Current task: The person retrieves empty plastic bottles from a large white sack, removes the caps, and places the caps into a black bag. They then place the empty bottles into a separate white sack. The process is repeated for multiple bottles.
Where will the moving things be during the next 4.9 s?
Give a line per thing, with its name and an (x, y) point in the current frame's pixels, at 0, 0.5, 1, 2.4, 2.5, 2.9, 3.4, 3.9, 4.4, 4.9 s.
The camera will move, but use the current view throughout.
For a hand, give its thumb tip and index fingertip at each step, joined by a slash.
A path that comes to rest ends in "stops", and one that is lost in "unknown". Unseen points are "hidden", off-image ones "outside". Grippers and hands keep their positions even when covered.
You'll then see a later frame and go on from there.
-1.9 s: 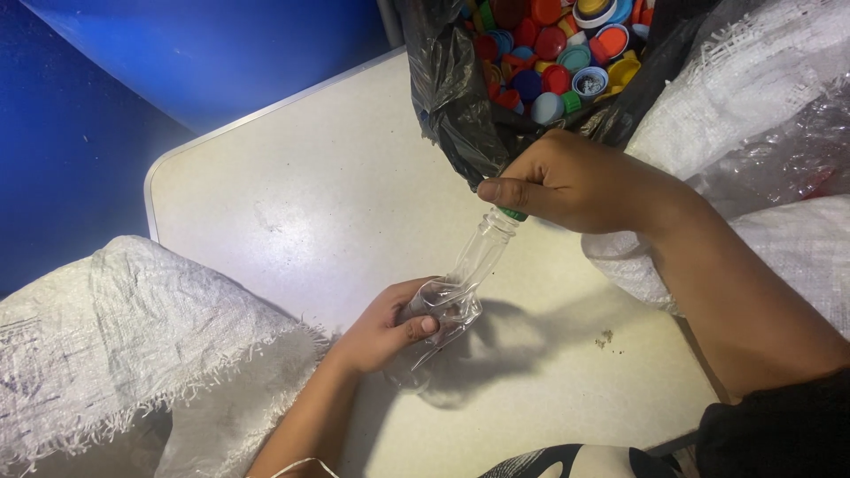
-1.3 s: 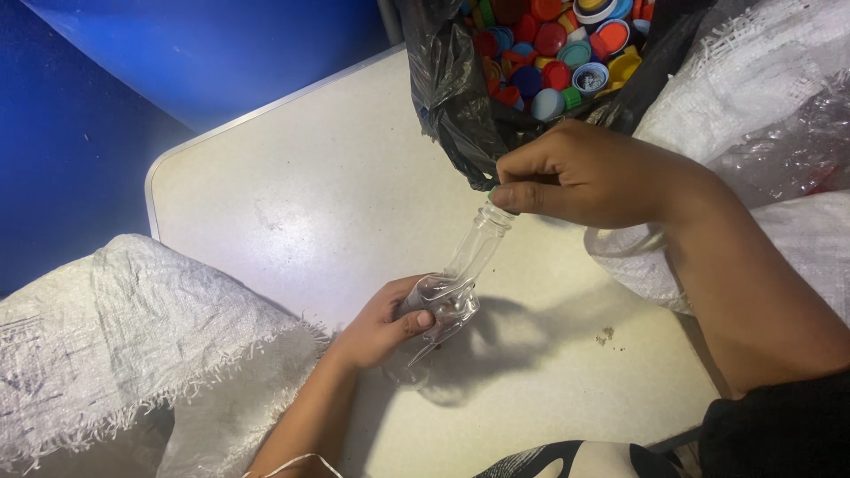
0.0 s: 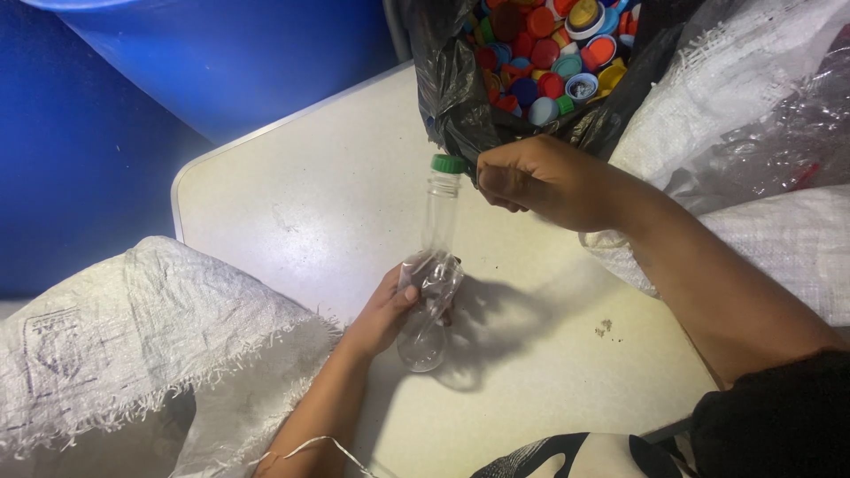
clear long-necked plastic bottle: (433, 270) (469, 284) outside hidden hidden hidden hidden hidden hidden hidden
green bottle cap: (449, 165) (363, 199) hidden hidden hidden hidden hidden hidden hidden hidden
white woven sack with frayed opening: (173, 361) (173, 361) (173, 361) (173, 361) (173, 361) (173, 361) (120, 428) (163, 401) (154, 376) (147, 377)
left hand: (423, 296)/(442, 259) (460, 323)/(483, 253) (656, 254)/(671, 193) (449, 322)/(471, 279) (392, 347)/(408, 312) (219, 472)/(201, 448) outside/(179, 466) (140, 433)/(109, 404) (146, 384)/(128, 361) (97, 388)/(92, 390)
right hand: (484, 185)/(515, 205) (520, 399)/(506, 308) (758, 302)/outside (751, 194)/(757, 180) (720, 205)/(722, 198) (419, 367)/(414, 356) (228, 409)/(198, 377) (247, 372)/(230, 287) (218, 384)/(185, 318) (224, 367)/(218, 305)

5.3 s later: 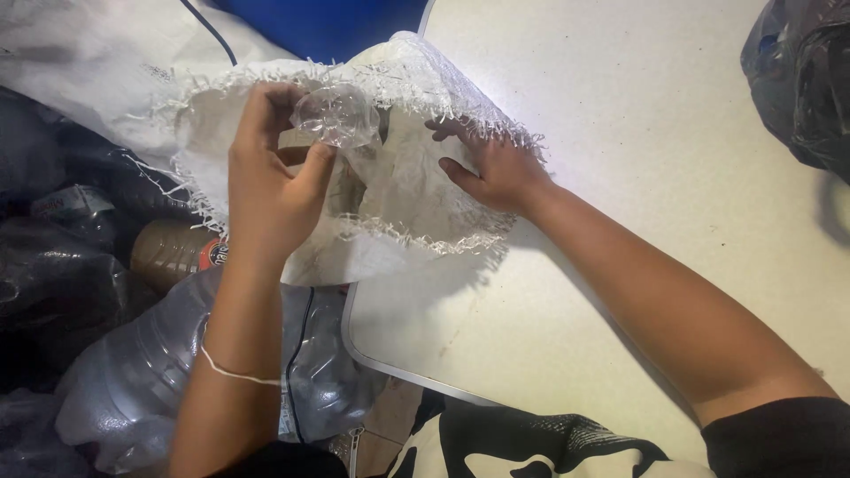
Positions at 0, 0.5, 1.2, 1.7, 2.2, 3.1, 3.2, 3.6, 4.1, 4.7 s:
clear plastic bottle with red neck ring: (337, 122) (493, 147) (777, 116) (739, 132) (715, 129) (718, 145) (718, 142) (718, 150) (720, 165) (719, 183)
red bottle cap: hidden hidden hidden hidden hidden hidden hidden outside (830, 99) (830, 125)
white woven sack with frayed opening: (365, 166) (384, 163) stops
left hand: (326, 139)/(308, 101) (426, 112)/(438, 109) (749, 197)/(734, 112) (713, 204)/(705, 121) (722, 185)/(709, 127) (714, 196)/(709, 131) (714, 196)/(709, 131) (710, 201)/(709, 134) (706, 211)/(715, 150) (704, 216)/(718, 178)
right hand: (439, 164)/(444, 136) (504, 197)/(504, 85) (766, 167)/(768, 160) (730, 203)/(746, 159) (746, 201)/(753, 168) outside outside outside (842, 115)/(819, 78) (820, 140)/(824, 116)

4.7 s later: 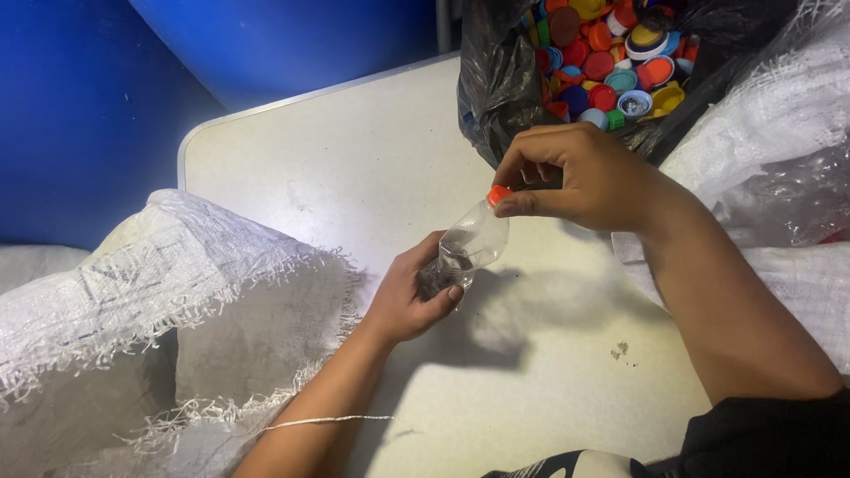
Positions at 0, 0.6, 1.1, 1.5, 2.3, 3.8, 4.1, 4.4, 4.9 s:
clear plastic bottle with red neck ring: (464, 252) (453, 267) (457, 319) (468, 282) (417, 203) (430, 197) (537, 169) outside outside
red bottle cap: (499, 197) (500, 197) (518, 244) (477, 202) (409, 134) (434, 122) (582, 52) hidden hidden
left hand: (464, 290)/(465, 243) (428, 284)/(466, 266) (422, 295)/(474, 349) (458, 305)/(480, 288) (428, 243)/(381, 193) (434, 247)/(394, 196) (428, 244)/(400, 195) (436, 256)/(419, 205) (442, 260)/(441, 226)
right hand: (498, 211)/(494, 189) (501, 225)/(487, 188) (504, 262)/(548, 238) (505, 224)/(555, 220) (443, 236)/(428, 211) (448, 241)/(429, 210) (542, 249)/(536, 190) outside outside

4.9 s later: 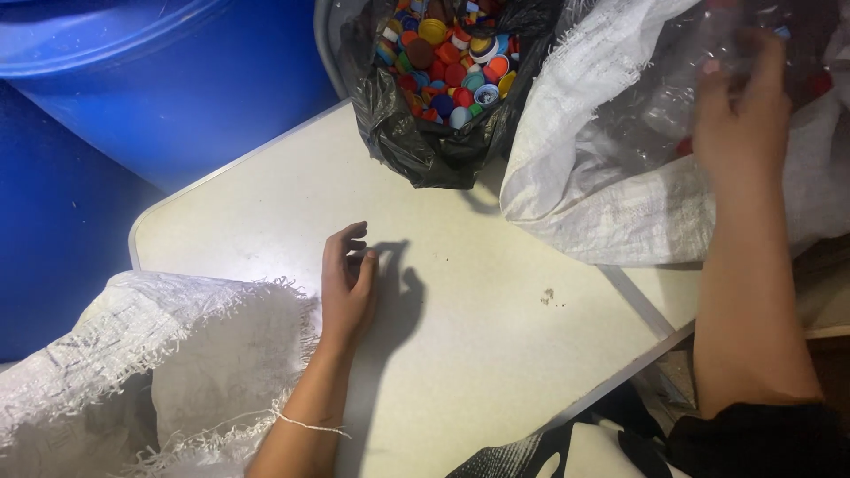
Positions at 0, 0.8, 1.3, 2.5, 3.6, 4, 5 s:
clear plastic bottle with orange neck ring: hidden hidden hidden hidden (256, 238) (374, 200) (354, 204)
white woven sack with frayed opening: (153, 388) (153, 388) (153, 388) (129, 405) (138, 382) stops
left hand: (373, 254)/(364, 226) (377, 259)/(381, 247) (265, 395)/(256, 382) (119, 383)/(62, 391) (252, 292)/(250, 283) (368, 230)/(353, 224) (363, 225)/(365, 212)
right hand: (714, 75)/(739, 45) (500, 161)/(505, 156) (239, 340)/(229, 341) (270, 361)/(217, 323) (279, 258)/(255, 251) (383, 209)/(372, 207) (381, 225)/(369, 215)

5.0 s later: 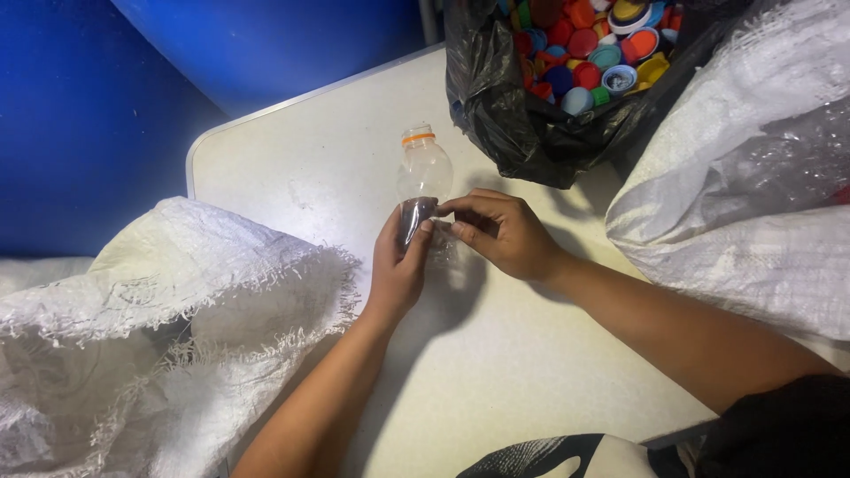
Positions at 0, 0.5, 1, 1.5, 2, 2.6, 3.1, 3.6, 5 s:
clear plastic bottle with orange neck ring: (425, 197) (424, 197) (427, 198) (425, 191) (426, 195) (425, 195) (425, 192) (446, 214) (457, 272)
brown bottle cap: (545, 9) (545, 9) (545, 9) hidden hidden hidden hidden (507, 113) (478, 204)
left hand: (432, 225)/(435, 207) (424, 222)/(432, 207) (427, 221)/(433, 209) (428, 219)/(433, 206) (428, 222)/(434, 209) (428, 221)/(434, 208) (426, 220)/(431, 206) (437, 235)/(441, 221) (443, 268)/(469, 250)
right hand: (454, 231)/(441, 215) (583, 46)/(571, 38) unknown

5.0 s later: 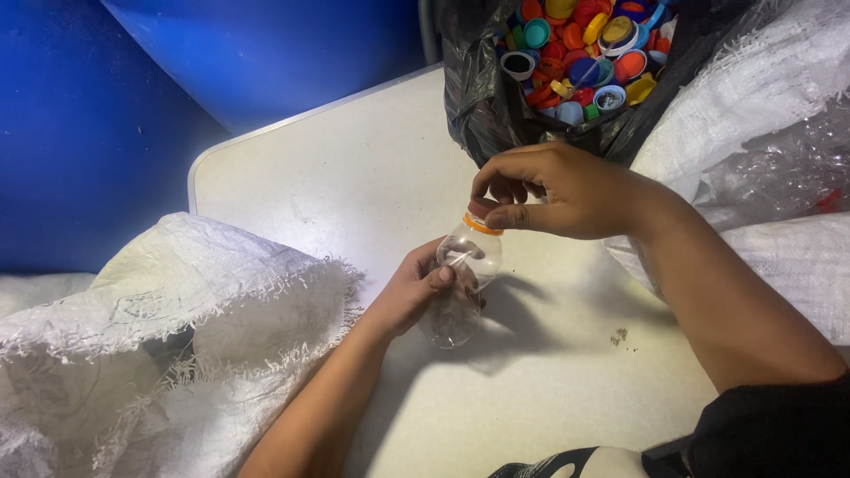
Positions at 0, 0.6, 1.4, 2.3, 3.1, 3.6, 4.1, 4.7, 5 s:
clear plastic bottle with orange neck ring: (462, 276) (444, 296) (443, 300) (423, 222) (428, 213) (434, 212) (702, 137) outside outside
brown bottle cap: (485, 210) (483, 233) (488, 242) (398, 165) (376, 164) (407, 155) (745, 30) outside outside
left hand: (448, 272)/(474, 255) (422, 266)/(476, 294) (430, 283)/(471, 297) (440, 231)/(421, 205) (412, 222)/(399, 191) (423, 225)/(423, 201) (430, 223)/(443, 217) (487, 252)/(496, 241) (630, 257)/(652, 226)
right hand: (489, 226)/(477, 196) (492, 257)/(475, 225) (479, 235)/(507, 230) (453, 215)/(466, 219) (447, 224)/(443, 207) (448, 223)/(448, 223) (709, 196)/(719, 161) outside outside

